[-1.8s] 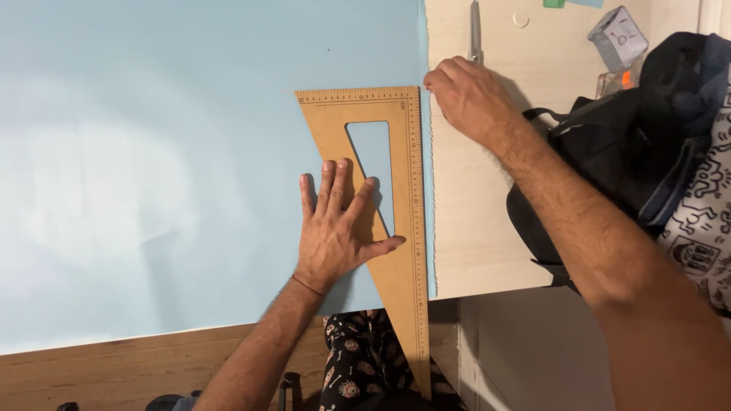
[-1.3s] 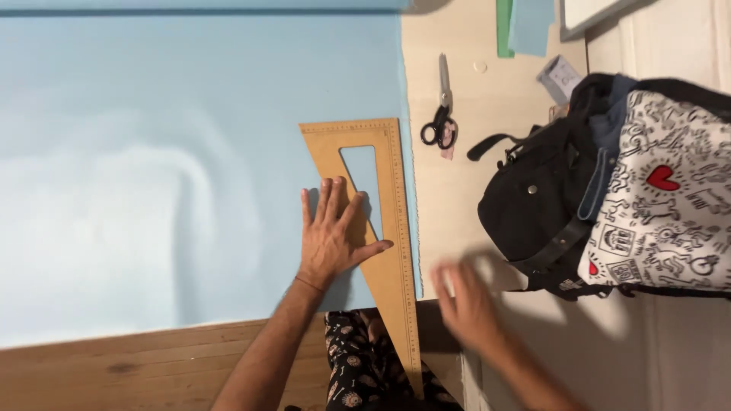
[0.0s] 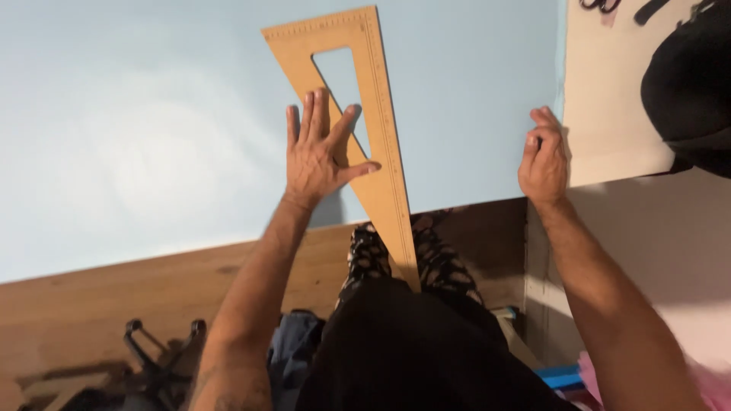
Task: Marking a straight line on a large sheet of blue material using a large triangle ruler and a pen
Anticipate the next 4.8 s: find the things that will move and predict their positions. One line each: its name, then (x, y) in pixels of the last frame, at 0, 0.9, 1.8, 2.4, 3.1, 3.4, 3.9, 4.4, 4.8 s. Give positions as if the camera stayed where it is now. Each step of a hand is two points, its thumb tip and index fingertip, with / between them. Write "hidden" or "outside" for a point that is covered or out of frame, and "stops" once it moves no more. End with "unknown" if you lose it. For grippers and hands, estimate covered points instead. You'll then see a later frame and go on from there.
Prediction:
small red-tipped marking pen: (538, 138) (544, 133) (547, 130) (547, 136) (553, 132) (552, 131) (554, 131) (562, 96) (409, 1)
left hand: (381, 168)/(356, 100) (373, 164)/(338, 83) (372, 167)/(332, 86) (375, 172)/(334, 90) (375, 169)/(336, 89) (375, 166)/(336, 86) (374, 168)/(332, 87) (375, 173)/(335, 91) (380, 173)/(342, 92)
right hand: (530, 132)/(530, 132) (543, 131)/(540, 127) (546, 131)/(545, 127) (542, 134)/(542, 135) (553, 135)/(551, 132) (553, 133)/(551, 130) (554, 133)/(552, 130) (564, 100)/(564, 99) (416, 2)/outside

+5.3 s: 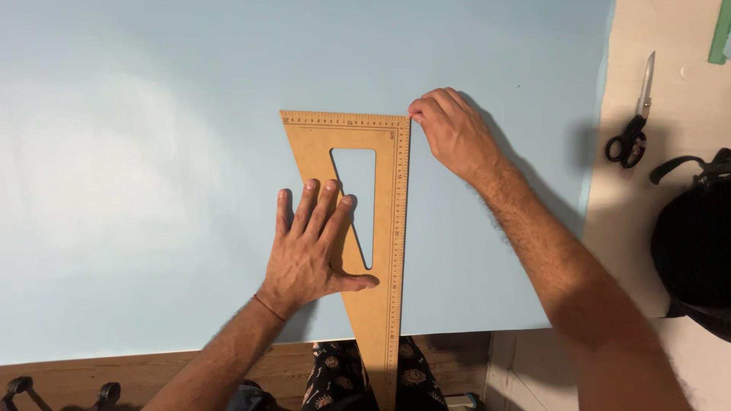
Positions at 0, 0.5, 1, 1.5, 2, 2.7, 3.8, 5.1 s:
wooden triangle ruler: (372, 244) (372, 245) (372, 242) (369, 244) (370, 245) (369, 243) (377, 239) (360, 236)
small red-tipped marking pen: (411, 118) (420, 115) (410, 113) (419, 112) (425, 115) (283, 102) (275, 95) hidden
left hand: (379, 289)/(351, 197) (381, 288)/(352, 196) (380, 287)/(351, 195) (381, 288)/(351, 195) (380, 286)/(351, 193) (380, 284)/(355, 192) (384, 278)/(355, 191) (373, 291)/(347, 174)
right hand: (416, 115)/(417, 114) (424, 114)/(425, 115) (419, 110)/(420, 112) (426, 113)/(428, 113) (427, 114)/(429, 112) (286, 103)/(288, 98) (282, 91)/(293, 99) (488, 250)/(489, 251)

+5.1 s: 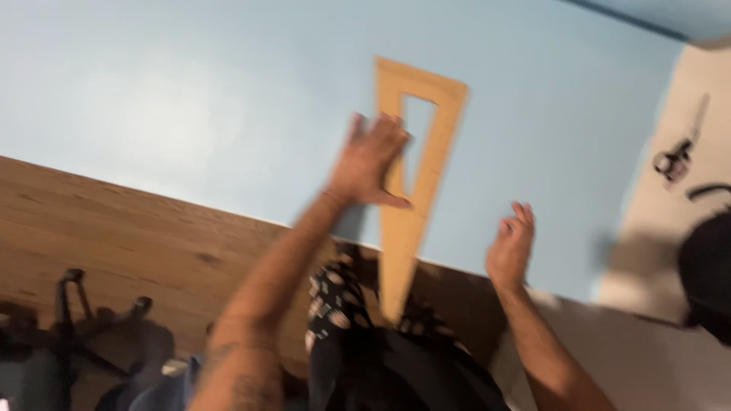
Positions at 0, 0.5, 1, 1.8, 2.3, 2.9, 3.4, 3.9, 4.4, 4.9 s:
small red-tipped marking pen: hidden hidden hidden (513, 81) (466, 74) (470, 72) (477, 76) (462, 74) (355, 41) (345, 35)
right hand: (507, 224)/(508, 225) (629, 260)/(624, 254) (650, 254)/(657, 241) (524, 85)/(520, 79) (470, 77)/(470, 74) (477, 77)/(475, 77) (480, 78)/(479, 78) (470, 77)/(472, 75) (356, 43)/(354, 37) (348, 38)/(349, 37)

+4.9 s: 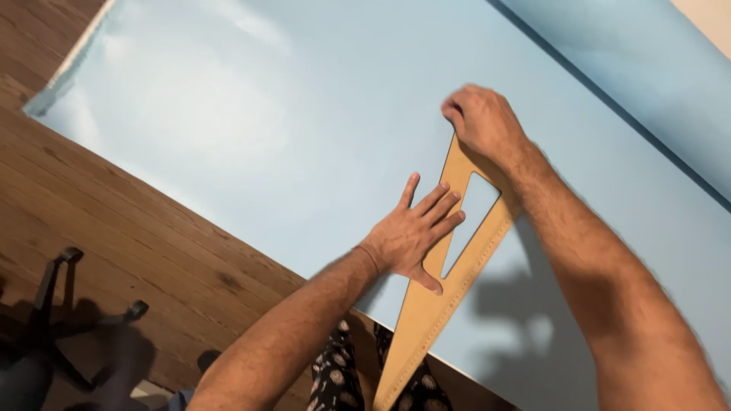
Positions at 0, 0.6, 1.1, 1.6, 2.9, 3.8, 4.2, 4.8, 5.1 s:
wooden triangle ruler: (456, 260) (457, 261) (457, 262) (458, 269) (470, 237) (471, 234) (473, 233) (465, 225) (467, 219)
small red-tipped marking pen: (447, 110) (458, 119) (443, 107) (514, 271) (505, 324) (507, 319) (553, 266) (549, 126) (554, 135)
left hand: (444, 297)/(463, 215) (440, 296)/(461, 213) (440, 298)/(460, 214) (445, 309)/(463, 217) (446, 272)/(471, 171) (446, 268)/(473, 169) (447, 265)/(480, 165) (444, 257)/(471, 160) (441, 255)/(468, 156)
right hand: (449, 113)/(449, 113) (458, 112)/(458, 119) (450, 106)/(449, 113) (515, 274)/(515, 268) (509, 328)/(504, 320) (509, 324)/(504, 318) (549, 269)/(551, 263) (551, 127)/(552, 123) (553, 132)/(553, 132)

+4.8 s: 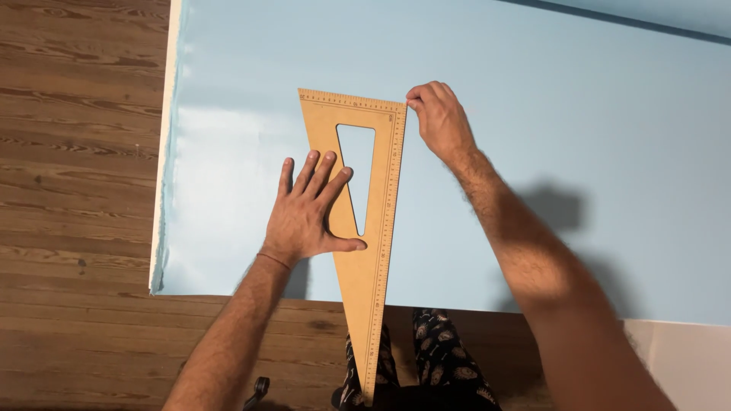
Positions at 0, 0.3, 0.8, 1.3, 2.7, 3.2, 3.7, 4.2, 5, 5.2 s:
wooden triangle ruler: (365, 217) (363, 213) (363, 213) (342, 217) (327, 222) (286, 238) (180, 258) (220, 237) (387, 234) (346, 177)
small red-tipped marking pen: (409, 102) (419, 104) (415, 101) (278, 78) (281, 59) hidden hidden hidden (503, 252) (486, 226)
left hand: (367, 246)/(351, 167) (363, 245)/(346, 166) (363, 246)/(345, 166) (345, 252)/(327, 170) (333, 258)/(316, 172) (297, 276)/(268, 182) (144, 300)/(78, 263) (258, 397)/outside (355, 385)/(339, 338) (298, 291)/(278, 236)
right hand: (410, 101)/(410, 98) (417, 103)/(418, 102) (408, 104)/(414, 100) (280, 73)/(282, 77) (278, 63)/(291, 66) (430, 305)/(427, 296) (393, 331)/(395, 321) (350, 359)/(350, 358) (506, 258)/(503, 248) (452, 166)/(455, 161)

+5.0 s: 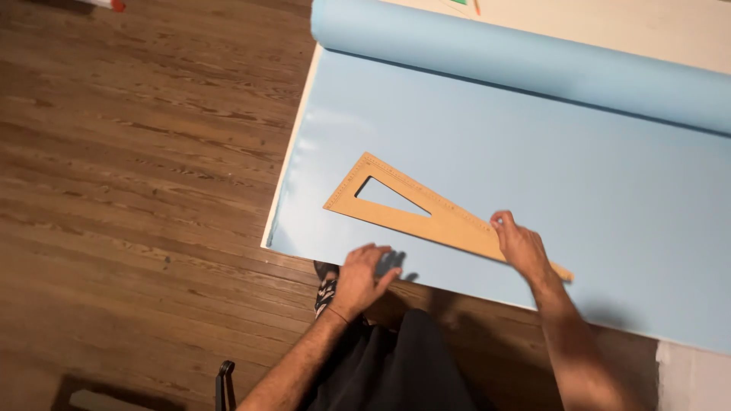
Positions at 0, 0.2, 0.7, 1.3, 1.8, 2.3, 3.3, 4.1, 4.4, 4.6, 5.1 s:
wooden triangle ruler: (423, 213) (399, 180) (374, 131) (381, 115) (374, 118) (378, 110) (368, 107) (365, 117) (364, 114) (362, 107) (360, 101)
small red-tipped marking pen: (495, 221) (485, 206) (463, 171) (440, 134) (433, 137) (454, 116) (394, 101) (303, 94) (301, 86) (313, 80) (368, 93)
left hand: (401, 272)/(393, 249) (374, 218)/(366, 191) (330, 135)/(320, 107) (354, 126)/(327, 96) (350, 124)/(322, 93) (353, 123)/(326, 93) (347, 122)/(316, 91) (332, 128)/(313, 103) (327, 126)/(312, 101) (335, 121)/(309, 94) (337, 117)/(308, 86)
right hand: (496, 224)/(495, 220) (466, 172)/(468, 171) (434, 153)/(438, 153) (438, 136)/(438, 138) (431, 139)/(432, 140) (453, 117)/(452, 119) (395, 102)/(394, 104) (304, 102)/(304, 94) (301, 94)/(299, 86) (317, 89)/(314, 81) (369, 96)/(367, 95)

